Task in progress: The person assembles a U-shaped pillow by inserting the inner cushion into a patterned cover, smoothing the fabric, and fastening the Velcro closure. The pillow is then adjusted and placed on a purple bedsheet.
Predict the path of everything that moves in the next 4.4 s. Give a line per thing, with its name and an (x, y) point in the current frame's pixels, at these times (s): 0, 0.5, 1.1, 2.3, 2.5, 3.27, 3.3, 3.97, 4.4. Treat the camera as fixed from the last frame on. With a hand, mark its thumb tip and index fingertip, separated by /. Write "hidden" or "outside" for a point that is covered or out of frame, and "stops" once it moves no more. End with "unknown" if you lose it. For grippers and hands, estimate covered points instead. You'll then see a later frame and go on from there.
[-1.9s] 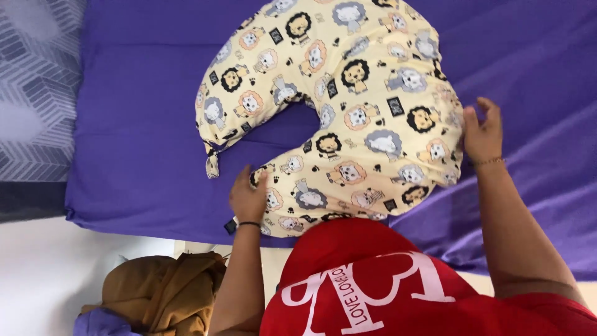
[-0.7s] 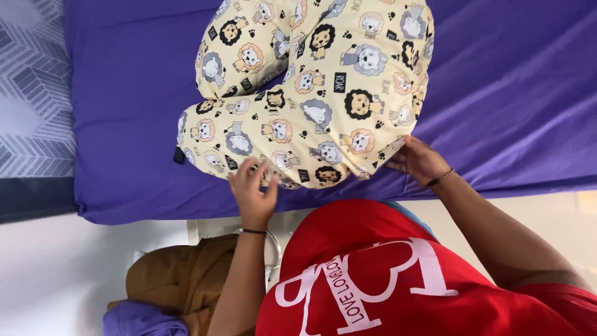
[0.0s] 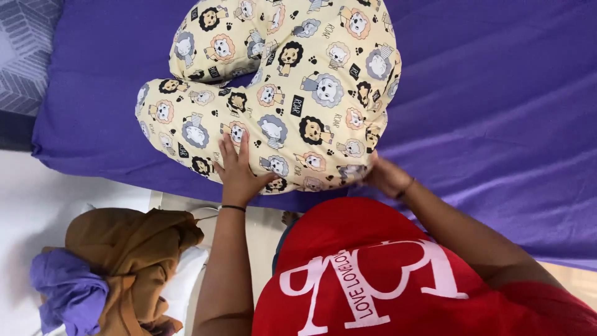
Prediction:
U-shaped pillow with lion-print cover: (291, 89) (288, 86) (292, 80) (293, 82) (294, 87) (291, 75) stops
left hand: (279, 179)/(245, 131) (278, 175)/(243, 129) (309, 159)/(281, 117) (318, 160)/(302, 119) (307, 146)/(294, 118) (271, 92)/(251, 89) (273, 92)/(251, 89) (259, 113)/(258, 112) (256, 123)/(244, 125)
right hand: (372, 150)/(351, 157) (375, 131)/(373, 129) (399, 86)/(397, 89) (394, 59)/(398, 63) (395, 61)/(398, 65) (347, 157)/(353, 156) (347, 160)/(353, 159) (323, 143)/(330, 144) (324, 144)/(330, 144)

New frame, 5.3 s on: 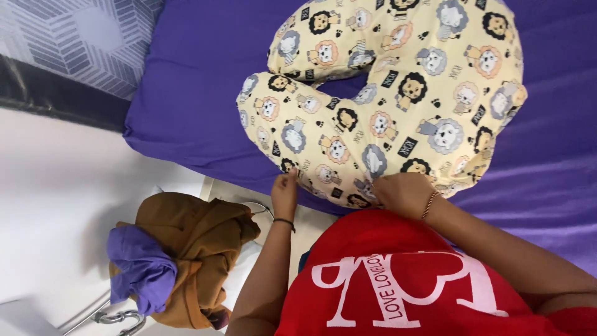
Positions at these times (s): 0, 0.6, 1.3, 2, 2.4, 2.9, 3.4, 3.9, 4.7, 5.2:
U-shaped pillow with lion-print cover: (401, 93) (405, 92) (406, 94) (400, 98) (400, 96) (400, 96) (395, 96) (399, 98) (393, 107) (389, 103)
left hand: (295, 171)/(295, 181) (280, 193)/(285, 195) (303, 192)/(302, 194) (267, 184)/(270, 184) (239, 140)/(245, 152) (245, 151)/(248, 152) (249, 138)/(227, 134) (316, 137)/(303, 116) (408, 190)/(397, 146) (411, 186)/(416, 180)
right hand: (380, 197)/(387, 196) (405, 170)/(424, 179) (405, 168)/(414, 176) (400, 167)/(407, 175) (401, 166)/(412, 176) (400, 165)/(410, 175) (426, 147)/(434, 160) (449, 163)/(461, 172) (465, 159)/(466, 168) (456, 140)/(453, 141)

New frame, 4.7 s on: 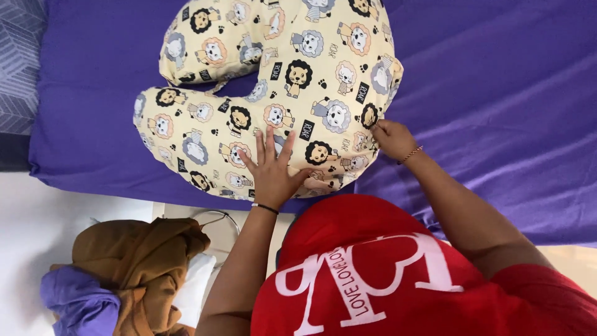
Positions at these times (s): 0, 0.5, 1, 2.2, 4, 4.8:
U-shaped pillow with lion-print cover: (289, 91) (285, 88) (289, 89) (291, 85) (334, 37) (248, 28)
left hand: (314, 171)/(293, 131) (319, 166)/(321, 160) (330, 168)/(328, 169) (340, 174)/(332, 171) (121, 161)/(127, 141) (139, 70)/(139, 68)
right hand: (373, 130)/(376, 139) (359, 113)/(361, 114) (379, 110)/(380, 116) (375, 72)/(370, 81) outside (418, 33)/(421, 32)

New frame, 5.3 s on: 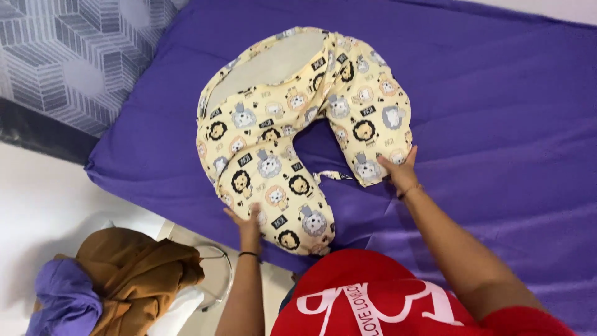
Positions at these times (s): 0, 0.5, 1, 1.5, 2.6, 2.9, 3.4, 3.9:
U-shaped pillow with lion-print cover: (298, 112) (313, 120) (340, 120) (320, 120) (328, 113) (330, 102) (321, 98) (313, 98)
left hand: (260, 203)/(223, 209) (316, 228)/(280, 212) (273, 222)/(274, 215) (238, 165)/(239, 160) (270, 96)/(266, 96) (262, 91)/(266, 90) (250, 99)/(257, 98) (252, 119)/(248, 109)
right hand: (377, 155)/(414, 144) (467, 123)/(488, 86) (456, 143)/(464, 130) (324, 185)/(320, 172) (276, 129)/(267, 110) (267, 136)/(267, 132) (253, 146)/(254, 140) (279, 132)/(270, 115)

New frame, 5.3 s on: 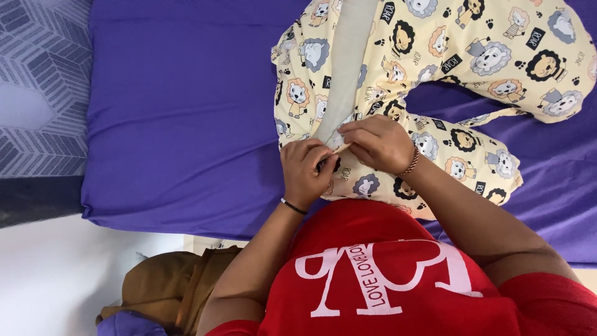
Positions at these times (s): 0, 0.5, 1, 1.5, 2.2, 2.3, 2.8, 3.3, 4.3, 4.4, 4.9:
U-shaped pillow with lion-print cover: (396, 84) (398, 85) (397, 86) (390, 84) (389, 87) (391, 85) (394, 84) (398, 87) (395, 80) (391, 87) (408, 122)
left hand: (338, 155)/(332, 152) (326, 145)/(331, 143) (314, 149)/(308, 133) (323, 157)/(325, 146) (310, 136)/(309, 129) (307, 135)/(308, 130) (310, 134)/(309, 141) (296, 161)/(279, 153) (362, 195)/(358, 180) (349, 185)/(341, 175) (319, 218)/(301, 206)
right hand: (345, 142)/(345, 142) (350, 140)/(352, 144) (342, 140)/(336, 139) (335, 140)/(330, 137) (317, 123)/(320, 120) (316, 123)/(320, 119) (313, 120)/(310, 113) (423, 140)/(435, 112) (453, 204)/(451, 191) (443, 215)/(437, 204) (568, 152)/outside

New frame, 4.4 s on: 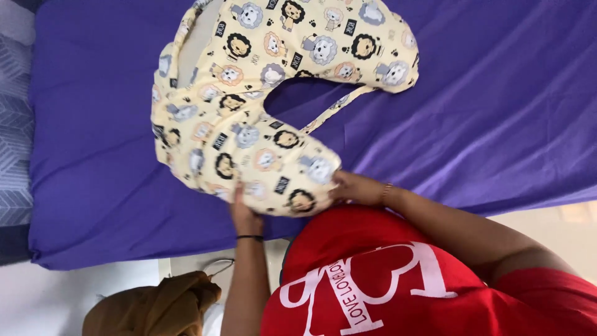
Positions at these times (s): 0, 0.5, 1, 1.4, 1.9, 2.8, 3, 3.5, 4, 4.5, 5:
U-shaped pillow with lion-print cover: (258, 89) (275, 112) (271, 126) (285, 123) (278, 119) (290, 113) stops
left hand: (243, 179)/(243, 174) (206, 209)/(196, 203) (177, 213)/(165, 199) (198, 231)/(174, 223) (205, 111)/(198, 97) (258, 17)/(256, 15) (268, 22)/(266, 17) (268, 46)/(267, 38) (272, 51)/(274, 48) stops
right hand: (330, 192)/(329, 186) (428, 118)/(452, 109) (402, 160)/(419, 125) (420, 171)/(420, 154) (337, 100)/(337, 69) (311, 119)/(310, 81) (311, 118)/(311, 81) (301, 54)/(294, 48) (297, 63)/(298, 57) (296, 59)/(297, 55) (297, 49)/(295, 47)

